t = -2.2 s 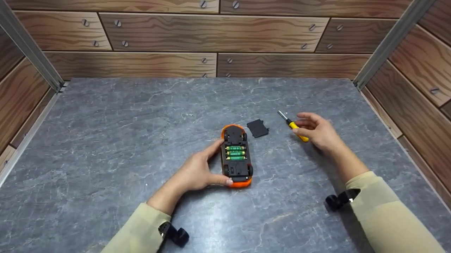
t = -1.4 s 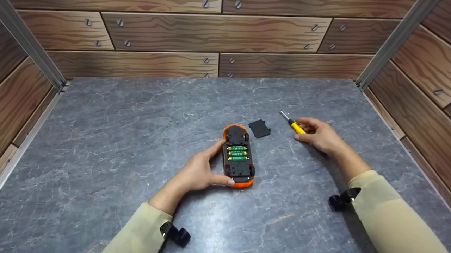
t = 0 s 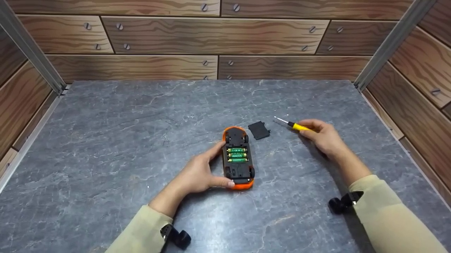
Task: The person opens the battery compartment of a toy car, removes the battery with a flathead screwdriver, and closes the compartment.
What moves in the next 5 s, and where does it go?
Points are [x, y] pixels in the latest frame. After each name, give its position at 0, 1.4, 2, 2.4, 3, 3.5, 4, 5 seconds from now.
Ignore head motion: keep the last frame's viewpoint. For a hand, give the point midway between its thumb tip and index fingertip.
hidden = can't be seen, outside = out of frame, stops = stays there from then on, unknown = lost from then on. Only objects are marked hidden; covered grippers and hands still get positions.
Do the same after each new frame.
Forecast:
yellow-handled screwdriver: [297, 126] [277, 118] [266, 126] [264, 128] [261, 132] [261, 133] [262, 133] [259, 136]
right hand: [303, 130] [287, 113] [275, 119] [272, 124] [269, 128] [269, 128] [269, 129] [266, 135]

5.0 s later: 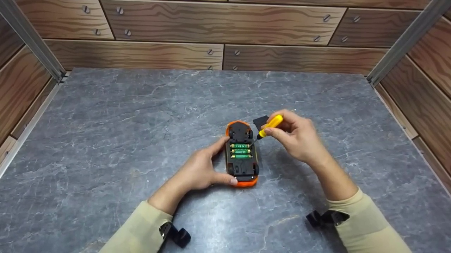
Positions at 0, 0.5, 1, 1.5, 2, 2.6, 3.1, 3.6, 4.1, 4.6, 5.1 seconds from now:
yellow-handled screwdriver: [264, 132] [267, 132] [270, 130] [272, 129] [273, 128] [273, 128] [272, 128] [273, 127] [276, 125] [269, 133] [268, 134]
right hand: [272, 131] [274, 130] [279, 128] [282, 126] [283, 126] [283, 126] [283, 126] [284, 125] [286, 123] [278, 130] [275, 132]

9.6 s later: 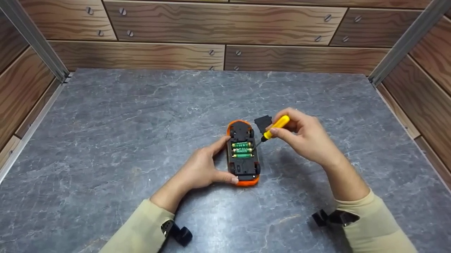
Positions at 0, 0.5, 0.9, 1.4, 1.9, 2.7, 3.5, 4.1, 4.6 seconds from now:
yellow-handled screwdriver: [268, 134] [271, 133] [275, 134] stops
right hand: [277, 132] [280, 131] [285, 131] [288, 130] stops

